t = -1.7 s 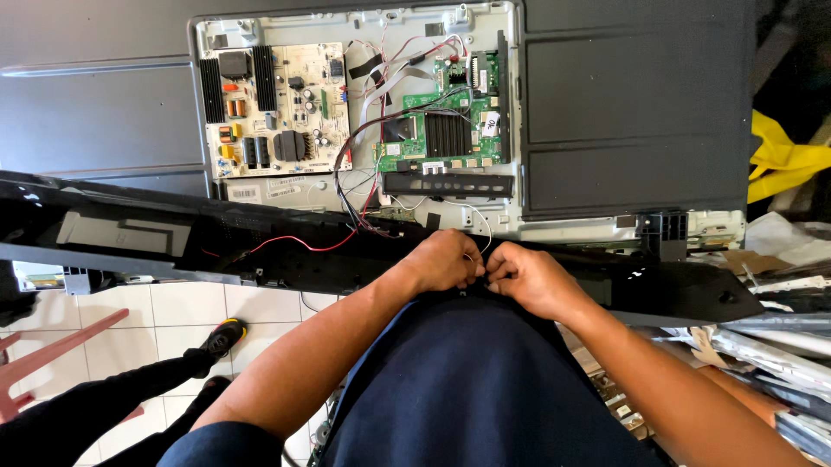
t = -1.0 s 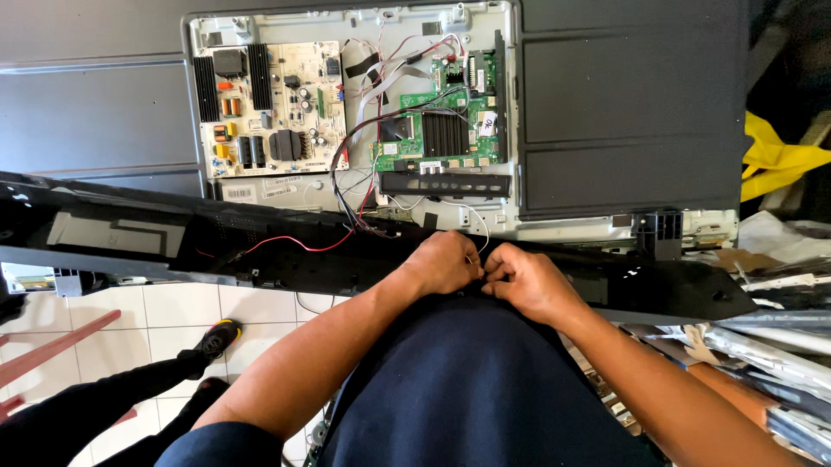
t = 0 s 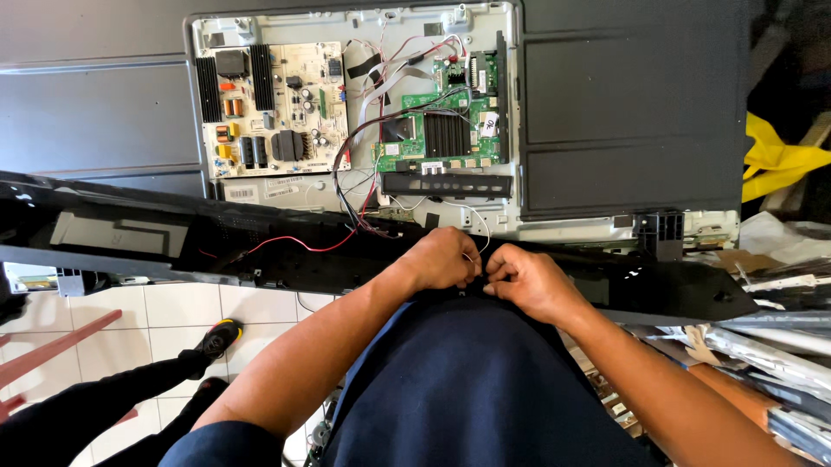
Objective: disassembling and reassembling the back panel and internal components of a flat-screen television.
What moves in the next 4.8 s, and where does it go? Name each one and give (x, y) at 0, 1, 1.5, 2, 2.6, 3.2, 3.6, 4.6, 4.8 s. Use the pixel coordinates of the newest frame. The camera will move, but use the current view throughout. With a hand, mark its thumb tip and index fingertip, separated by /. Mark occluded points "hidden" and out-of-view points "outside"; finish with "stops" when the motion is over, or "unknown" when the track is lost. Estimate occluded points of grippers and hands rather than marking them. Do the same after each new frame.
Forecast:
white ribbon cable: (486, 244) (485, 243) (486, 245) (486, 244) (486, 245) (486, 245) (486, 243) (479, 241) (465, 254)
left hand: (479, 272)/(480, 272) (478, 275)/(485, 274) (481, 273)/(485, 271) (481, 272)/(485, 266) (482, 270)/(486, 268) (478, 274)/(484, 270) (478, 272)/(483, 267) (461, 285)/(465, 269) (402, 298)/(410, 266)
right hand: (487, 291)/(487, 273) (488, 293)/(488, 274) (488, 293)/(488, 274) (489, 291)/(489, 271) (487, 291)/(489, 272) (489, 291)/(488, 274) (488, 291)/(488, 273) (496, 294)/(495, 275) (533, 309)/(532, 283)

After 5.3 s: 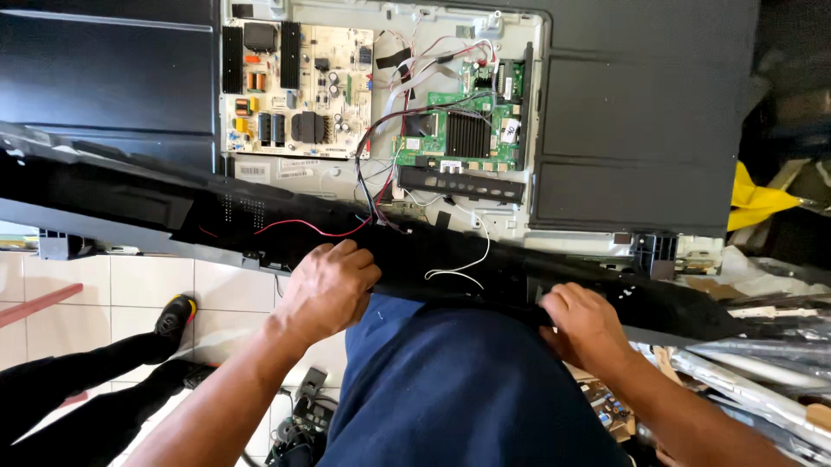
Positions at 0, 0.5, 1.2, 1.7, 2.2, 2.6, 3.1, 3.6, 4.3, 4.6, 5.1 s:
long black plastic TV speaker cover: (383, 259) (377, 292) (380, 293) (368, 302) (370, 304) (356, 302) (354, 307) (353, 299) (397, 232) (382, 221) (391, 220)
white ribbon cable: (486, 253) (486, 253) (486, 253) (486, 253) (486, 253) (466, 265) (453, 131) (459, 188) stops
left hand: (366, 289)/(363, 289) (340, 323)/(352, 305) (359, 300)/(360, 261) (349, 312)/(360, 256) (342, 311)/(357, 260) (340, 310)/(352, 262) (346, 314)/(351, 274) (352, 306)/(350, 264) (389, 320)/(365, 298) (379, 295)/(374, 290) (387, 279)/(380, 277)
right hand: (541, 328)/(551, 312) (565, 330)/(574, 314) (562, 335)/(569, 315) (553, 337)/(560, 319) (537, 345)/(548, 310) (476, 279)/(456, 270) (469, 160)/(457, 148) (454, 242)/(440, 215) (473, 292)/(440, 214) (462, 274)/(430, 205) (469, 268)/(435, 200)

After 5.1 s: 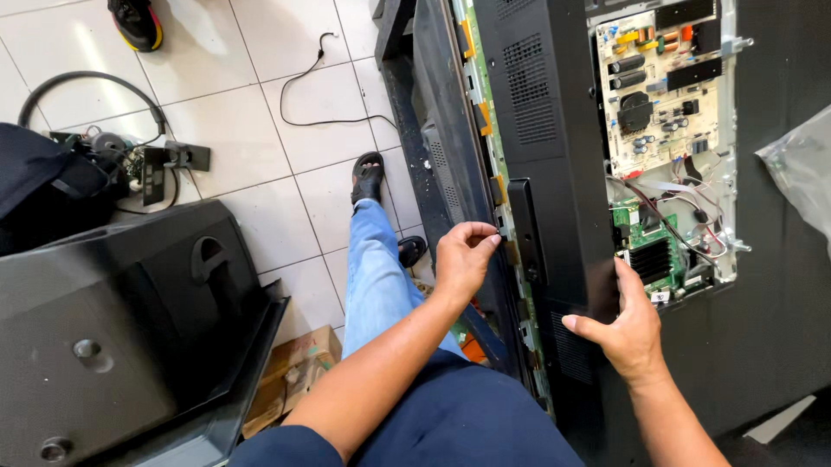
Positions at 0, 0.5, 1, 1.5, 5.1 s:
long black plastic TV speaker cover: (561, 221) (580, 213) (579, 214) (562, 214) (537, 195)
right hand: (568, 322)/(612, 261) (585, 322)/(608, 252) (582, 326)/(619, 260) (573, 318)/(617, 257) (328, 359)/(333, 355)

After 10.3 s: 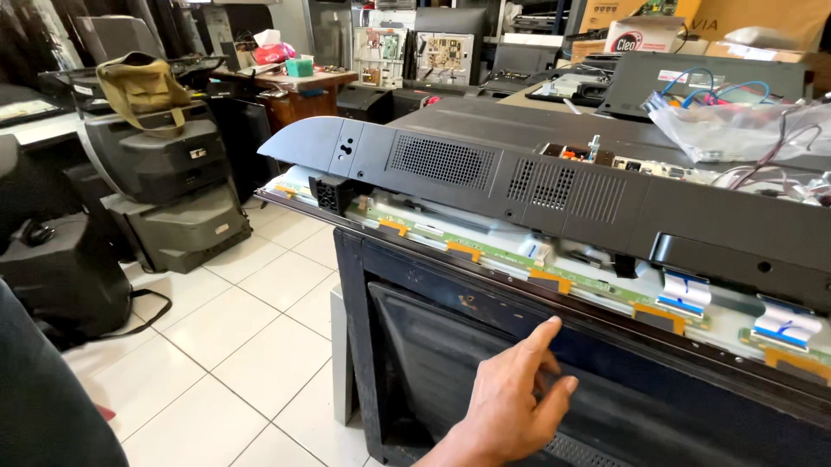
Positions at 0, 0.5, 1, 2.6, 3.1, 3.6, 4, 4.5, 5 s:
long black plastic TV speaker cover: (714, 240) (714, 240) (714, 240) (714, 240) (714, 240) (714, 240) (756, 256) (760, 250) (823, 223)
left hand: (569, 382)/(556, 320) (541, 391)/(524, 344) outside unknown

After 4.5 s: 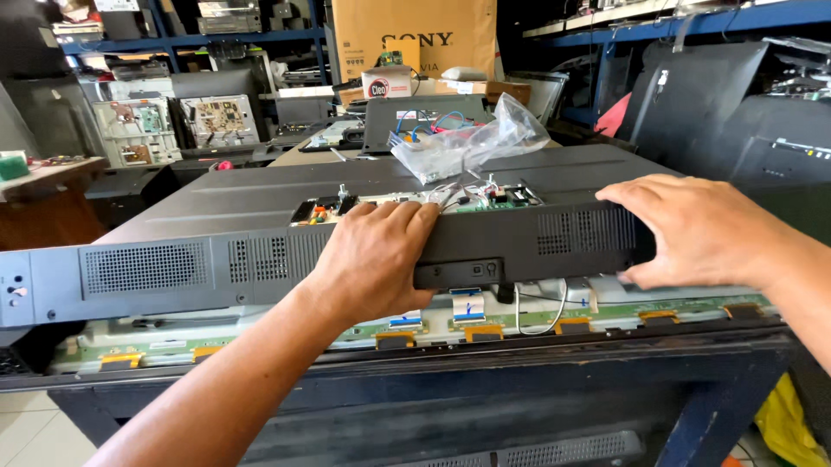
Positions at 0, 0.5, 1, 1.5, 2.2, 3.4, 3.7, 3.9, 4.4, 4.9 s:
long black plastic TV speaker cover: (435, 246) (439, 223) (442, 220) (446, 204) (429, 145) (425, 105) (425, 110) (415, 116) (422, 122) (440, 157)
white ribbon cable: (540, 330) (540, 330) (540, 330) (540, 330) (584, 209) (542, 247) (561, 239) (498, 243) (435, 186) (495, 212)
left hand: (429, 289)/(423, 228) (426, 279)/(432, 180) (433, 264)/(429, 178) (434, 246)/(429, 155) (412, 182)/(396, 91) (411, 146)/(405, 78) (416, 139)/(413, 106) (411, 137)/(406, 126) (436, 140)/(432, 114) (423, 154)/(419, 137)
right hand: (630, 279)/(602, 197) (644, 245)/(645, 163) (641, 254)/(643, 167) (682, 240)/(714, 166) (585, 239)/(572, 238) (577, 307)/(540, 242) (569, 246)/(571, 226) (499, 263)/(486, 253) (401, 231)/(434, 217) (537, 258)/(528, 225)

